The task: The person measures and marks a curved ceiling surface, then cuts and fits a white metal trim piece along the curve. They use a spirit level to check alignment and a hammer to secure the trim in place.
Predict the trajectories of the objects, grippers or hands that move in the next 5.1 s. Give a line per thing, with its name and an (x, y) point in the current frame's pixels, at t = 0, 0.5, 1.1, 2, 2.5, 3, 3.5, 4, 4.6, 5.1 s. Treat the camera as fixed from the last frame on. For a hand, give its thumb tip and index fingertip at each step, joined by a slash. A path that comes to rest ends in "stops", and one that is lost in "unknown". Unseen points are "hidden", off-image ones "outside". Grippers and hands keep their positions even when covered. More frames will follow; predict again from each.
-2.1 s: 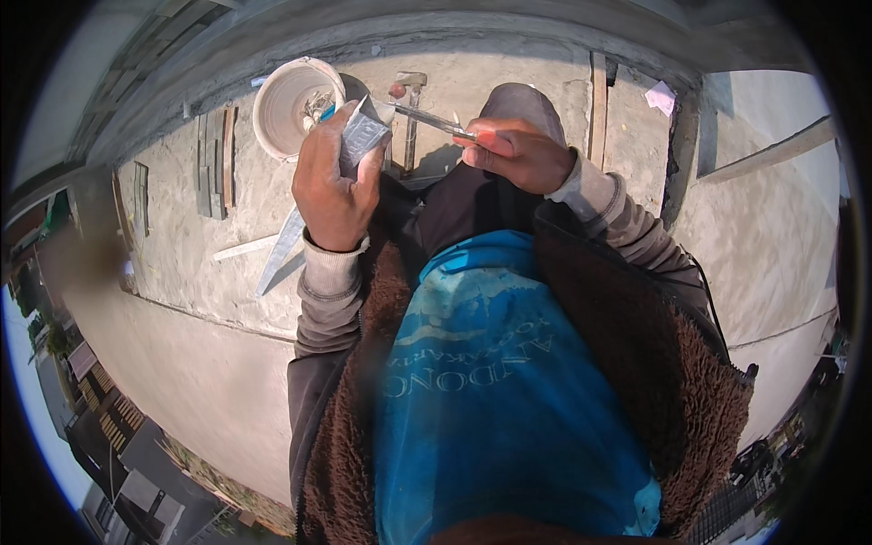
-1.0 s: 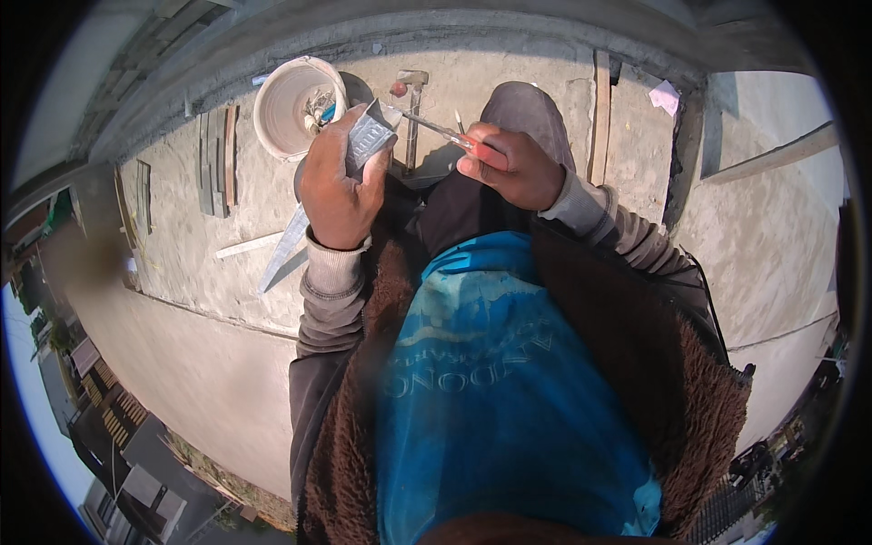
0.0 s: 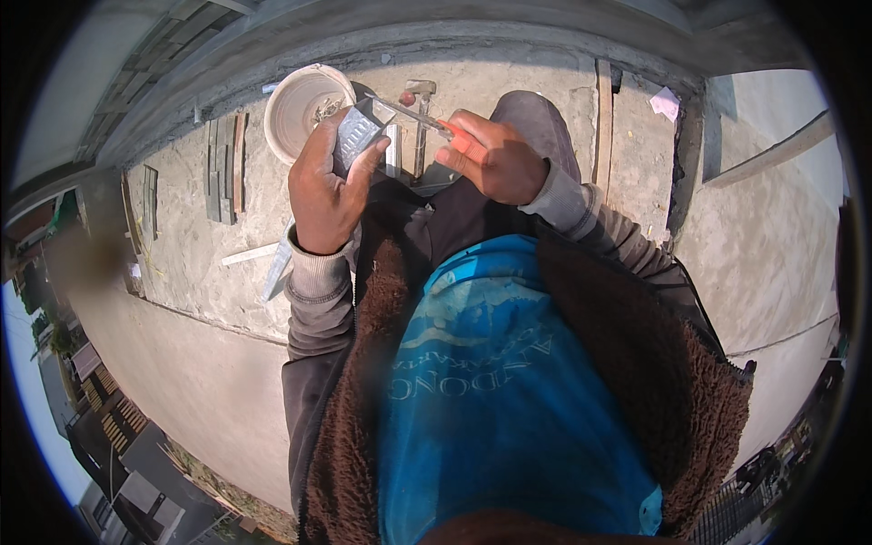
long silver-white metal trim channel: (353, 139) (344, 142) (361, 145) (370, 149) (356, 148) (346, 155) (352, 146) (348, 141) (343, 151) (349, 149)
orange-handled tin snips: (441, 128) (439, 118) (452, 126) (471, 127) (455, 128) (437, 138) (437, 137) (432, 134) (429, 124) (435, 121)
left hand: (381, 142)/(354, 113) (378, 150)/(362, 121) (390, 157)/(381, 134) (400, 161)/(386, 131) (388, 162)/(378, 129) (377, 169)/(366, 129) (376, 164)/(374, 135) (365, 155)/(372, 135) (356, 167)/(360, 127) (361, 168)/(362, 128)
right hand: (435, 164)/(443, 134) (439, 149)/(445, 106) (461, 156)/(458, 136) (484, 157)/(474, 127) (462, 162)/(450, 132) (445, 173)/(440, 144) (447, 171)/(436, 154) (429, 169)/(431, 143) (432, 160)/(433, 108) (436, 152)/(438, 110)

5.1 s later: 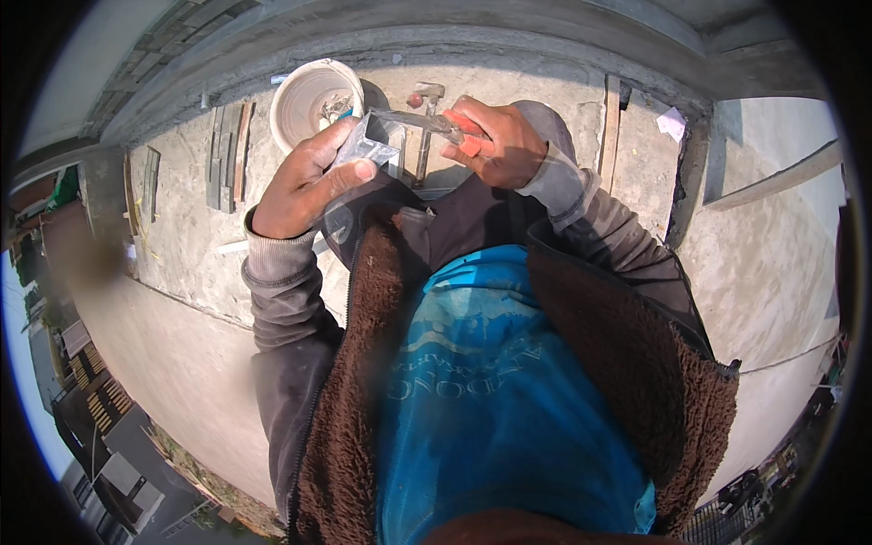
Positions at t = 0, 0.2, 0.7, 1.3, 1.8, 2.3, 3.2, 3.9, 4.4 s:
long silver-white metal trim channel: (356, 149) (355, 152) (339, 183) (341, 151) (336, 156) (335, 158) (329, 162) (307, 173) (323, 168)
orange-handled tin snips: (443, 127) (445, 127) (437, 135) (434, 124) (425, 125) stops
left hand: (366, 169)/(370, 128) (361, 169)/(371, 130) (333, 171)/(388, 178) (362, 160)/(337, 114) (360, 163)/(336, 112) (361, 168)/(334, 117) (354, 174)/(339, 124) (349, 205)/(345, 156) (355, 212)/(356, 150)
right hand: (442, 157)/(447, 115) (445, 151)/(451, 116) (440, 157)/(445, 119) (441, 154)/(447, 112) (431, 156)/(437, 115) (424, 155)/(431, 111) (419, 146)/(419, 110) (416, 152)/(425, 114) (417, 149)/(432, 113)

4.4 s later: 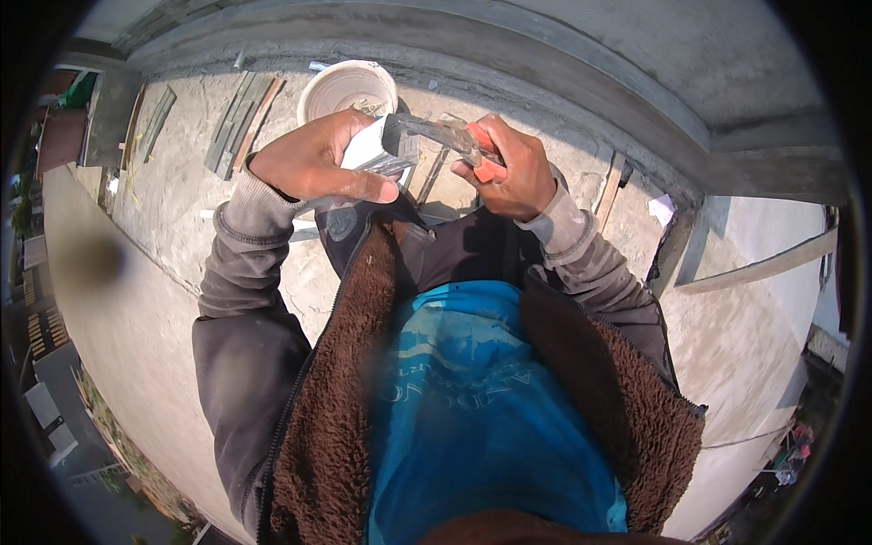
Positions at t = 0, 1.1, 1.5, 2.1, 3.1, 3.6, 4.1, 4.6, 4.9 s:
long silver-white metal trim channel: (369, 151) (389, 130) (387, 129) (381, 138) (391, 215) (370, 202) (368, 206) (365, 205) (360, 216)
orange-handled tin snips: (461, 142) (464, 128) (460, 126) (459, 126) (477, 166) (459, 164) (457, 170) stops
left hand: (393, 199)/(398, 148) (406, 141)/(392, 110) (405, 143)/(391, 110) (408, 152)/(396, 118) (415, 234)/(425, 184) (411, 228)/(408, 184) (407, 239)/(408, 191) (405, 233)/(410, 177) (398, 243)/(399, 191)
right hand: (449, 166)/(472, 139) (463, 154)/(476, 125) (454, 152)/(470, 126) (451, 150)/(468, 127) (482, 189)/(476, 143) (464, 198)/(457, 151) (454, 193)/(458, 143) (460, 203)/(453, 151) (462, 208)/(454, 158)

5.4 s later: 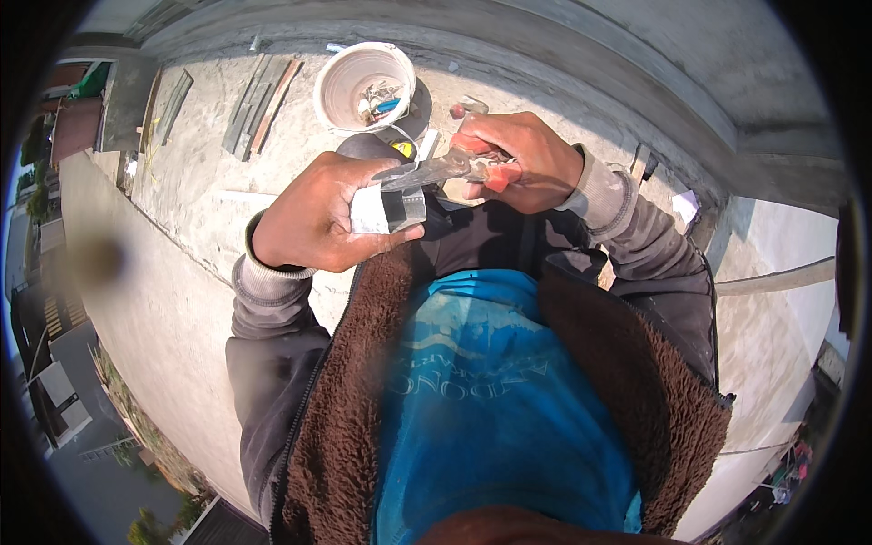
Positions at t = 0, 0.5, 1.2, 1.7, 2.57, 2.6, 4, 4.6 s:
long silver-white metal trim channel: (369, 211) (362, 216) (364, 207) (360, 190) (454, 128) (464, 119) (533, 93) (530, 86)
orange-handled tin snips: (459, 165) (452, 171) (455, 162) (455, 149) (562, 156) (566, 153) (587, 117) (584, 111)
left hand: (408, 238)/(412, 185) (400, 249)/(403, 199) (406, 247)/(407, 200) (405, 240)/(412, 183) (466, 149)/(462, 95) (475, 141)/(471, 87) (553, 105)/(551, 56) (552, 101)/(546, 53)
right hand: (465, 200)/(457, 147) (449, 205)/(448, 156) (443, 201)/(445, 147) (446, 193)/(442, 132) (543, 166)/(585, 127) (547, 165)/(592, 129) (582, 143)/(623, 135) (579, 140)/(621, 130)

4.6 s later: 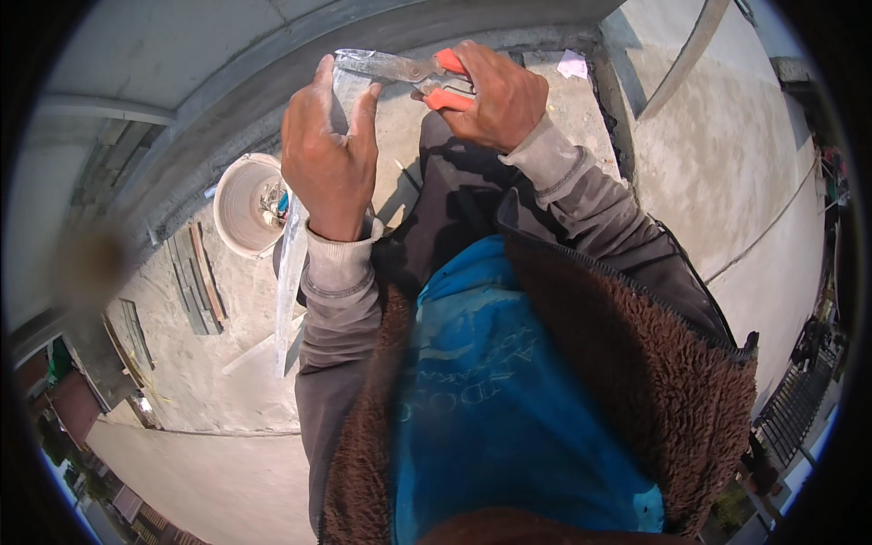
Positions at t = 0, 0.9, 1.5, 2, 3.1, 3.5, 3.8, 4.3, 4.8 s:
long silver-white metal trim channel: (346, 101) (280, 173) (305, 177) outside hidden hidden hidden hidden hidden
orange-handled tin snips: (418, 72) (356, 174) (385, 153) stops
left hand: (372, 95)/(334, 65) (307, 177)/(278, 159) (210, 296)/(224, 293) outside/(140, 14) unknown
right hand: (424, 101)/(446, 62) (339, 153)/(343, 127) (518, 4)/outside outside unknown

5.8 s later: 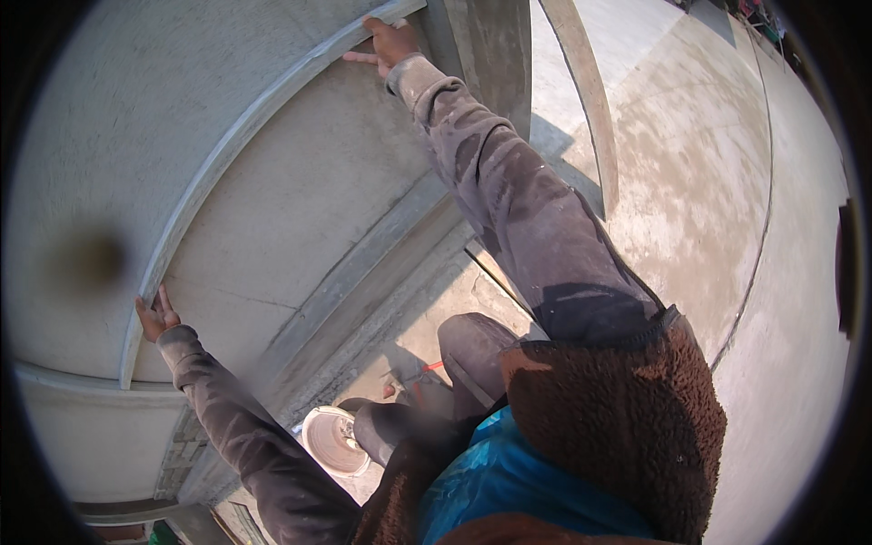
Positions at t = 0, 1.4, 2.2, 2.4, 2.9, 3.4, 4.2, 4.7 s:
long silver-white metal trim channel: (232, 144) (230, 152) (234, 157) (222, 166) (219, 175) (218, 166) (216, 176) (216, 176)
left hand: (139, 297)/(143, 295) (140, 302)/(144, 297) (141, 311)/(144, 296) (141, 307)/(144, 300) (143, 300)/(148, 295) (142, 302)/(146, 296) (167, 303)/(177, 295) outside
right hand: (366, 23)/(376, 16) (387, 7)/(395, 13) (406, 0)/(405, 3) (398, 6)/(393, 10) (392, 21)/(390, 19) (382, 24)/(381, 18) (383, 30)/(398, 34) (456, 345)/(456, 336)

